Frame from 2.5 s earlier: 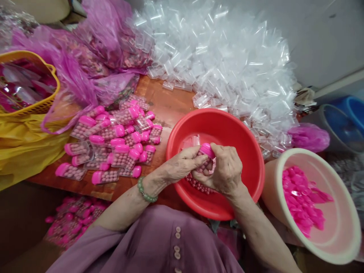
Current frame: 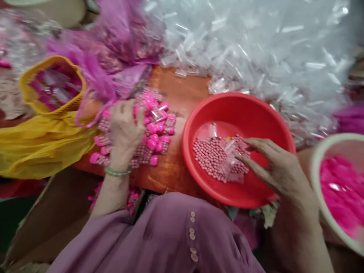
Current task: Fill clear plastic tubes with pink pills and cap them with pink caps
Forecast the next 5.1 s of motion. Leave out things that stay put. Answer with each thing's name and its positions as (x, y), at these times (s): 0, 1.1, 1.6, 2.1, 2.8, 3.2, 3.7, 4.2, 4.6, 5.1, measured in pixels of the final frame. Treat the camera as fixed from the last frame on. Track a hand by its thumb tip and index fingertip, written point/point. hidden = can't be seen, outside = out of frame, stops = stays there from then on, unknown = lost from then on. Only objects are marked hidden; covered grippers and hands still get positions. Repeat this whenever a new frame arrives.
red plastic basin: (239, 149) (239, 151) (238, 150) (236, 149) (235, 146) (232, 145) (231, 140) (237, 145) stops
left hand: (146, 111)/(140, 102) (193, 146)/(187, 119) (195, 146)/(190, 121) (195, 146)/(191, 120) (195, 146)/(192, 121) (194, 146)/(193, 120) (197, 144)/(195, 120) (215, 169)/(222, 157) (216, 169)/(216, 164) (213, 170)/(215, 167)
right hand: (240, 159)/(239, 142) (217, 135)/(214, 127) (219, 132)/(219, 129) (214, 149)/(210, 146) (214, 134)/(213, 136) (215, 138)/(215, 139) (205, 166)/(212, 166) unknown

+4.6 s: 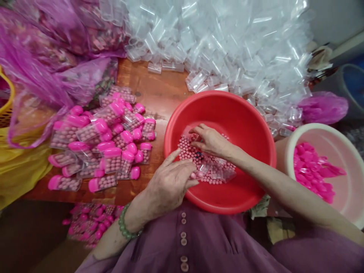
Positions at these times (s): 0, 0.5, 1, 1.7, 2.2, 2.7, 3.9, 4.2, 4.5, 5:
clear plastic pill tube: (193, 174) (196, 175) (196, 177) (195, 172) (191, 150) (197, 153) (197, 150) (200, 152) (206, 144) (208, 149)
clear plastic pill tube: (191, 133) (189, 132) (191, 139) (204, 164) (207, 154) (226, 162) (221, 145) (234, 147) (229, 143) (230, 142)
left hand: (199, 181)/(199, 173) (196, 180)/(198, 175) (196, 180)/(199, 174) (198, 176)/(199, 170) (196, 159)/(198, 139) (221, 168)/(214, 155) (222, 157)/(229, 141) (224, 155)/(228, 145) (226, 162)/(239, 145) (228, 158)/(234, 141)
right hand: (193, 143)/(190, 136) (188, 139)/(188, 127) (193, 144)/(194, 137) (200, 183)/(196, 178) (213, 161)/(200, 156) (228, 172)/(216, 171) (222, 151)/(214, 147) (227, 154)/(220, 148) (226, 153)/(222, 145) (224, 150)/(227, 130)

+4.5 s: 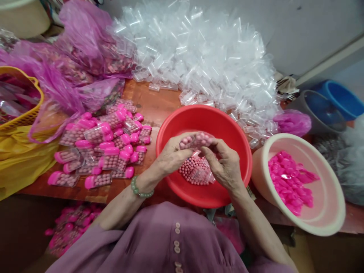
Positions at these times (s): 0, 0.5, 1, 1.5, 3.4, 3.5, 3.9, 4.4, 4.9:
clear plastic pill tube: (187, 142) (189, 145) (185, 142) (185, 142) (180, 140) (180, 140) (183, 141) (183, 144) (181, 140)
pink plastic cap: hidden hidden hidden hidden hidden hidden (228, 132) (208, 140) (222, 131)
left hand: (201, 155)/(211, 142) (203, 152)/(208, 140) (202, 144)/(204, 141) (204, 146)/(206, 139) (200, 145)/(201, 142) (200, 145)/(202, 141) (202, 146)/(204, 143) (203, 148)/(205, 143) (202, 144)/(204, 140)
right hand: (202, 149)/(200, 143) (202, 148)/(205, 133) (198, 149)/(195, 133) (199, 148)/(196, 136) unknown

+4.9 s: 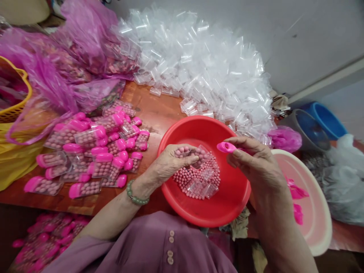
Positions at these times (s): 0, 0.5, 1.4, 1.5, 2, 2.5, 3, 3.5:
pink plastic cap: (226, 147) (207, 148) (205, 144) (205, 145) (203, 149) (201, 148) stops
left hand: (204, 158)/(206, 154) (202, 159)/(203, 152) (202, 153)/(201, 149) (202, 154)/(201, 150) (203, 156)/(204, 152) (203, 151)/(205, 144) (204, 152)/(203, 150) (203, 153)/(194, 159)
right hand: (229, 148)/(225, 143) (213, 149)/(210, 154) (211, 146)/(206, 145) (210, 147)/(205, 147) (206, 153)/(201, 149) (212, 158)/(214, 140) (191, 163)/(199, 135) (187, 161)/(199, 137)

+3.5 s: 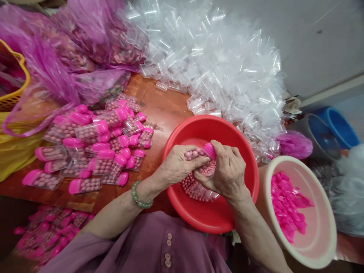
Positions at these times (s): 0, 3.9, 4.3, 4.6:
clear plastic pill tube: (191, 155) (75, 241) (113, 208) (149, 175)
clear plastic pill tube: (204, 155) hidden (119, 145) (119, 145)
pink plastic cap: (210, 150) hidden (117, 136) (117, 136)
left hand: (213, 158)/(202, 164) (83, 261)/(101, 250) (123, 225)/(142, 201) (163, 187)/(173, 178)

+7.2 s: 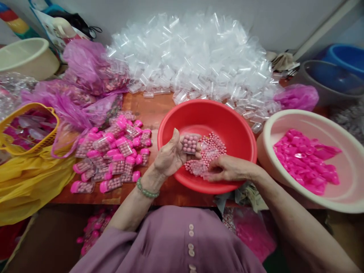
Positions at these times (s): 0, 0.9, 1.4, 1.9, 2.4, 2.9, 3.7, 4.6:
clear plastic pill tube: (190, 145) (190, 143) (191, 140) (183, 136) (182, 135) (184, 135) (181, 139) (193, 146)
small bunch of pink caps: hidden hidden (288, 156) (210, 127) (208, 119) (203, 128) (195, 140) (210, 148)
left hand: (180, 126)/(199, 139) (199, 146)/(196, 139) (195, 139)/(195, 136) (190, 135)/(189, 132) (189, 135)/(187, 132) (200, 134)/(190, 134) (196, 140)/(189, 139) (209, 146)/(201, 142)
right hand: (205, 177)/(215, 178) (278, 153)/(276, 150) (277, 156)/(277, 154) (210, 132)/(206, 130) (205, 122)/(207, 122) (199, 132)/(200, 133) (194, 144)/(195, 134) (205, 154)/(206, 147)

